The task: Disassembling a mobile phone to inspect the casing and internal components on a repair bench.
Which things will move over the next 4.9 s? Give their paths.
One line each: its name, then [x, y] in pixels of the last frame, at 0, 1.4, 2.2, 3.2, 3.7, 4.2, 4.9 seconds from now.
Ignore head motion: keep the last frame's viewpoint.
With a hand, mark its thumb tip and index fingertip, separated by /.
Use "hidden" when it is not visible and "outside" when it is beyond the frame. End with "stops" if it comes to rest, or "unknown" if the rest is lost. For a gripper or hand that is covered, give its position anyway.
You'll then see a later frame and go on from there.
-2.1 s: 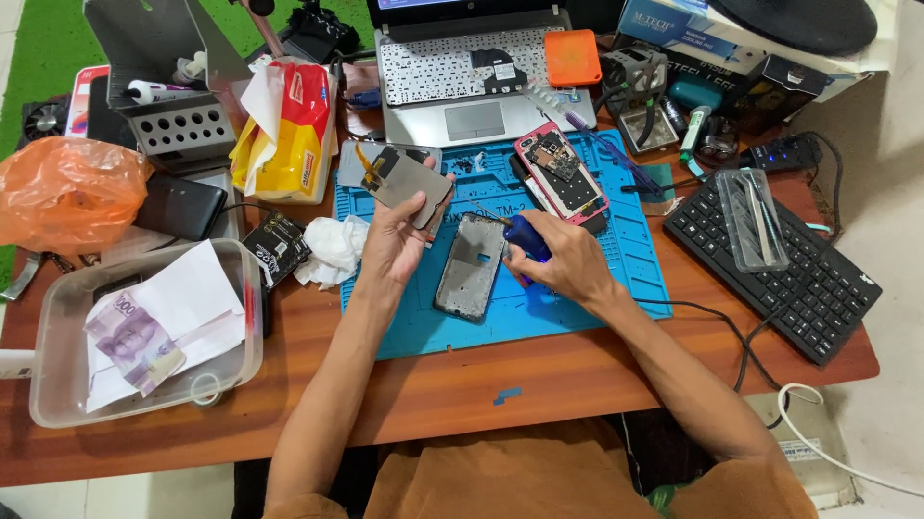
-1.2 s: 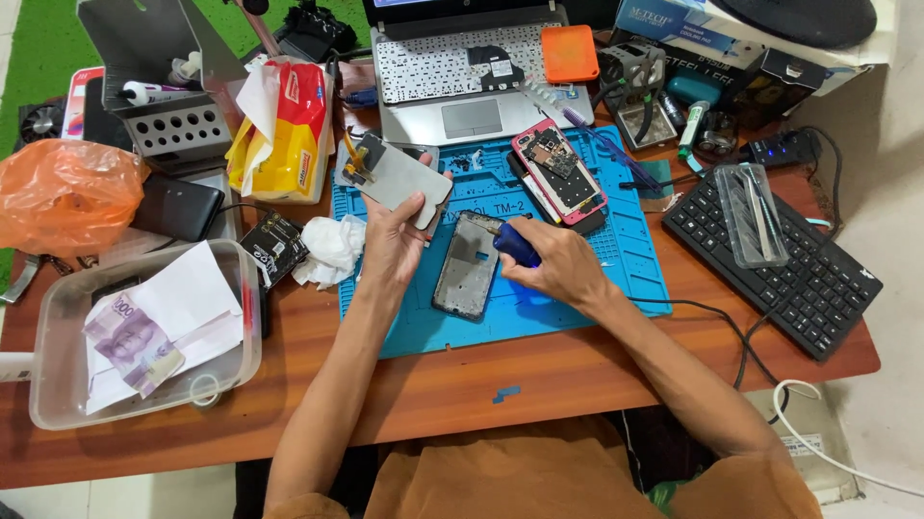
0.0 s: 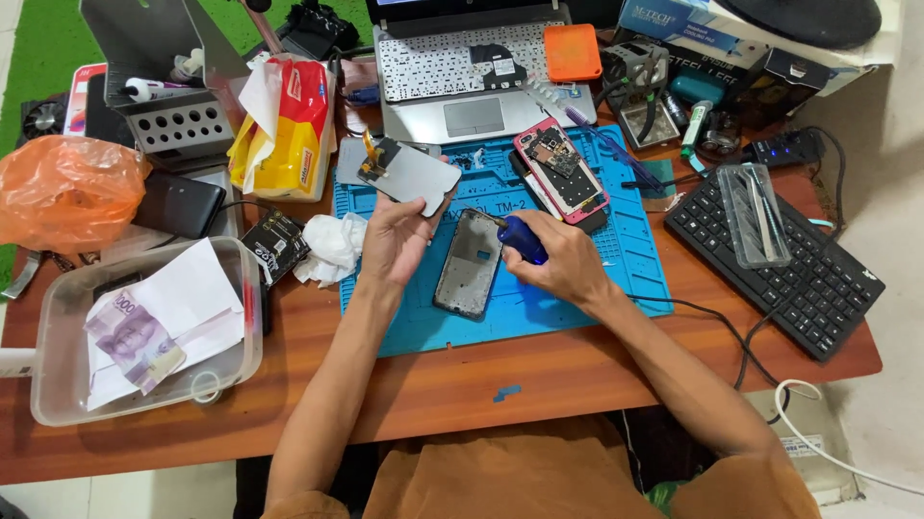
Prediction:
phone display panel with orange flex cable: [410, 176] [472, 167] [432, 250] [422, 252] [422, 262] [420, 266] [422, 250]
blue electric rotary tool: [527, 242] [586, 203] [547, 227] [541, 235] [545, 234] [543, 241] [529, 255]
left hand: [424, 203]/[397, 150] [443, 210]/[432, 160] [437, 205]/[426, 205] [437, 207]/[432, 203] [448, 205]/[447, 209] [452, 212]/[445, 215] [431, 191]/[432, 201]
right hand: [504, 251]/[511, 218] [564, 205]/[571, 178] [530, 238]/[530, 211] [521, 246]/[518, 214] [526, 244]/[525, 213] [527, 253]/[520, 223] [509, 270]/[506, 237]

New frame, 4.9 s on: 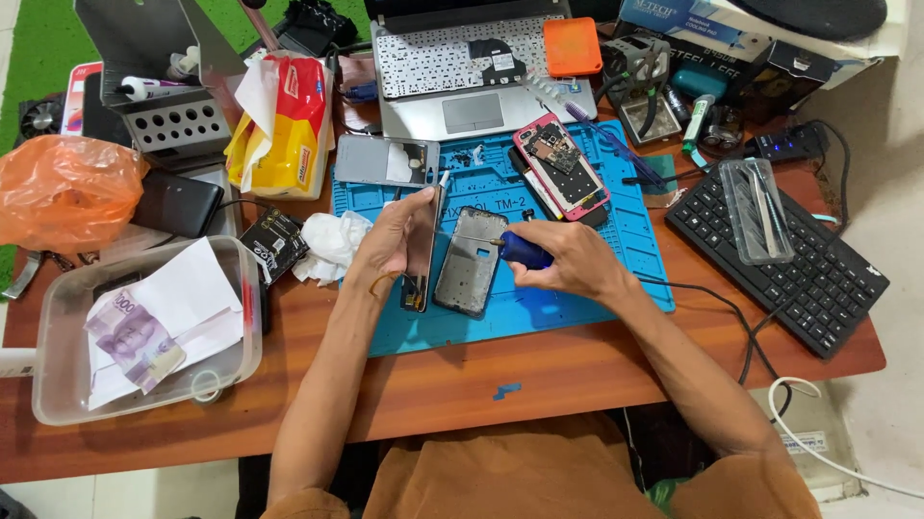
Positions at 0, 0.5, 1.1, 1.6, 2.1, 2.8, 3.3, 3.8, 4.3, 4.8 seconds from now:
phone display panel with orange flex cable: [422, 248] [420, 242] [413, 227] [418, 192] [417, 192] [425, 194] [426, 191] [424, 188] [431, 188] [438, 178]
blue electric rotary tool: [528, 252] [524, 260] [534, 245] [545, 222] [544, 222] [552, 213] stops
left hand: [430, 188]/[431, 198] [423, 186]/[423, 197] [401, 175]/[410, 187] [400, 186]/[388, 163] [396, 185]/[384, 165] [420, 192]/[397, 158] [420, 190]/[399, 156] [423, 186]/[402, 151] [420, 193]/[401, 155] [431, 214]/[408, 156]
right hand: [509, 267]/[506, 234] [507, 276]/[501, 243] [512, 257]/[505, 227] [526, 234]/[524, 199] [525, 233]/[526, 199] [531, 220]/[537, 190] [537, 213]/[544, 187] stops

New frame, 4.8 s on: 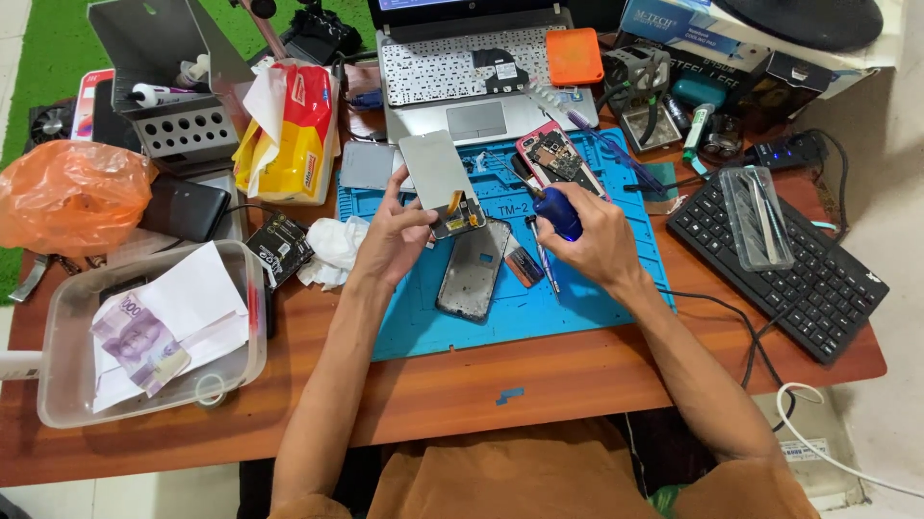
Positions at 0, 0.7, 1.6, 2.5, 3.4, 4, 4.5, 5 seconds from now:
phone display panel with orange flex cable: [442, 185] [438, 188] [416, 198] [435, 209] [425, 203] stops
blue electric rotary tool: [559, 215] [557, 216] [550, 223] [539, 239] [535, 255] stops
left hand: [435, 220]/[412, 162] [449, 219]/[417, 164] [408, 189]/[428, 199] [422, 182]/[463, 173] [431, 194]/[444, 167] [427, 193]/[440, 167] stops
right hand: [538, 220]/[548, 193] [536, 221]/[546, 195] [531, 231]/[537, 201] [519, 247]/[523, 215] [517, 272]/[514, 241] [516, 280]/[514, 249] stops

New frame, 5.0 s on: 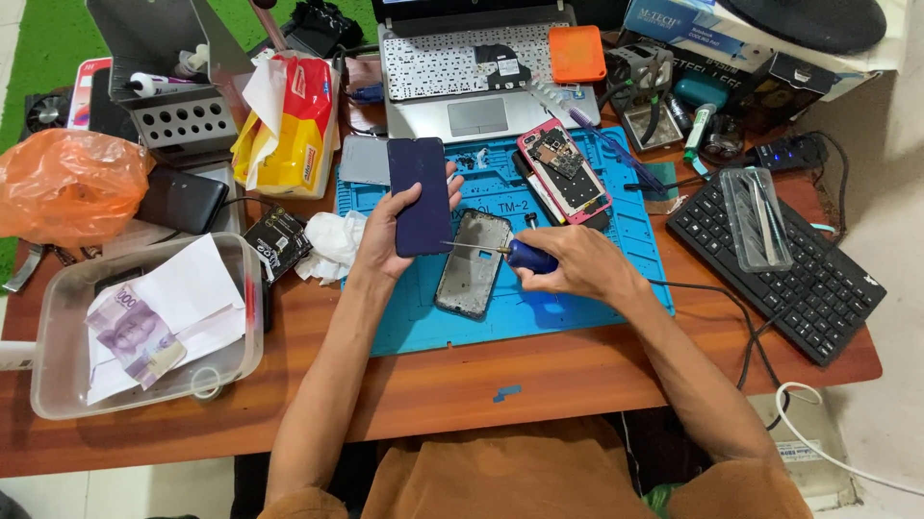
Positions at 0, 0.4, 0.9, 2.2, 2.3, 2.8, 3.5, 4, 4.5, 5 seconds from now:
blue electric rotary tool: [533, 258] [535, 254] [542, 247] [545, 245] [544, 248] [548, 239] [544, 240] [537, 249] [542, 237] [537, 246]
left hand: [426, 187]/[437, 164] [428, 189]/[441, 164] [430, 191]/[442, 164] [437, 198]/[448, 169] [437, 197]/[448, 169] [426, 192]/[445, 177] [432, 199]/[449, 184] [437, 192]/[455, 184] [420, 177]/[454, 178] [429, 185]/[435, 159]
right hand: [518, 277]/[516, 245] [519, 272]/[516, 242] [526, 263]/[524, 232] [528, 262]/[528, 229] [526, 265]/[526, 230] [532, 252]/[527, 220] [525, 252]/[525, 221] [520, 264]/[519, 235] [524, 250]/[525, 216] [520, 261]/[520, 230]

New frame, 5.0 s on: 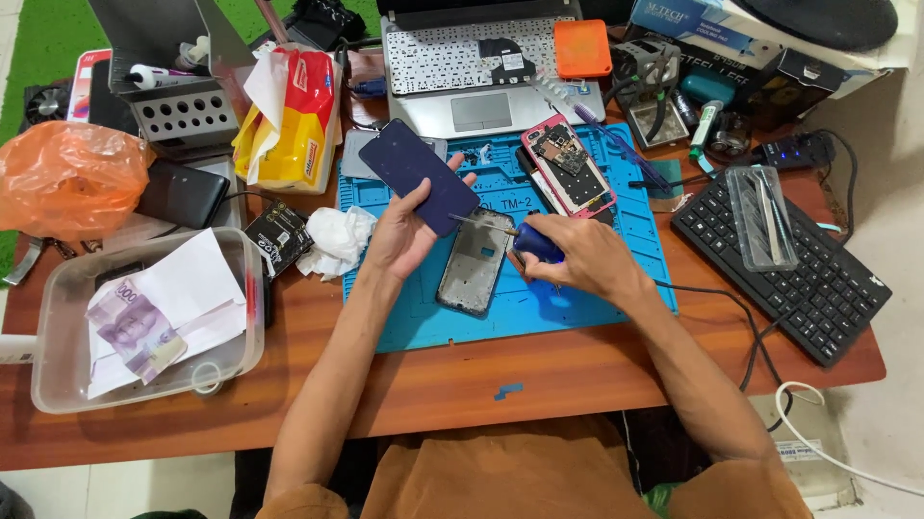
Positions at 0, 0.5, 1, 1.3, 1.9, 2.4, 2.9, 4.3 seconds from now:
phone display panel with orange flex cable: [419, 177] [418, 176] [395, 180] [397, 179] [478, 194] [487, 217] [483, 215] [401, 154]
blue electric rotary tool: [540, 244] [535, 253] [568, 208] [569, 207] [563, 210] [554, 219] [554, 221] [491, 177]
left hand: [432, 181]/[438, 155] [431, 182]/[433, 148] [366, 157]/[432, 164] [382, 167]/[424, 173] [474, 225]/[461, 163] [476, 250]/[487, 183] [469, 249]/[485, 182] [379, 175]/[413, 129]
right hand: [523, 258]/[523, 227] [516, 268]/[518, 240] [550, 217]/[559, 188] [552, 213]/[561, 187] [541, 218]/[552, 190] [537, 218]/[529, 205] [532, 217]/[524, 207] [470, 140]/[454, 153]

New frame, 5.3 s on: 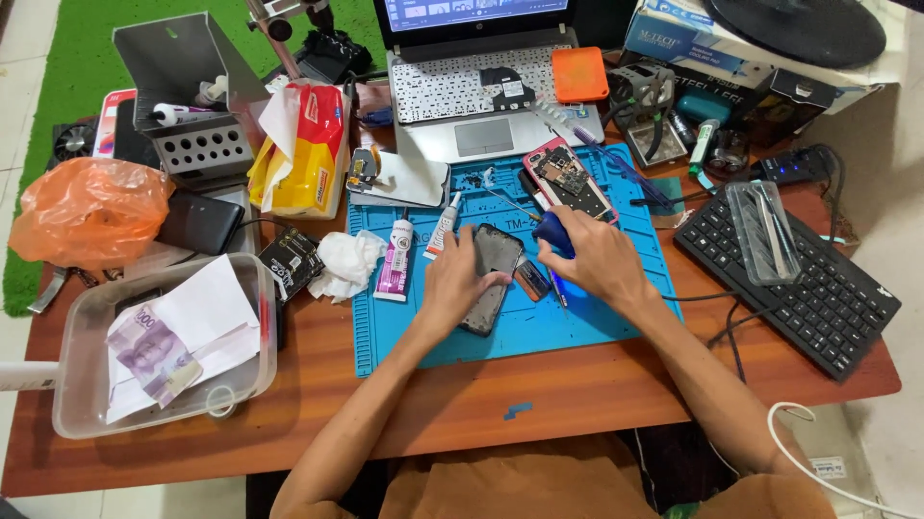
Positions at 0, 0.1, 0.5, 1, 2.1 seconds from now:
blue electric rotary tool: [557, 236] [559, 235] [568, 235] [566, 230] [594, 221]
grey phone mid-frame: [488, 278] [487, 278] [473, 256] [470, 241] [462, 244]
left hand: [511, 277]/[473, 226] [510, 275]/[479, 236] [488, 234]/[452, 201] [446, 187]/[508, 220] [438, 195]/[497, 208]
right hand: [539, 244]/[548, 215] [544, 243]/[553, 213] [548, 242]/[555, 211] [548, 239]/[555, 206] [574, 229]/[590, 204]

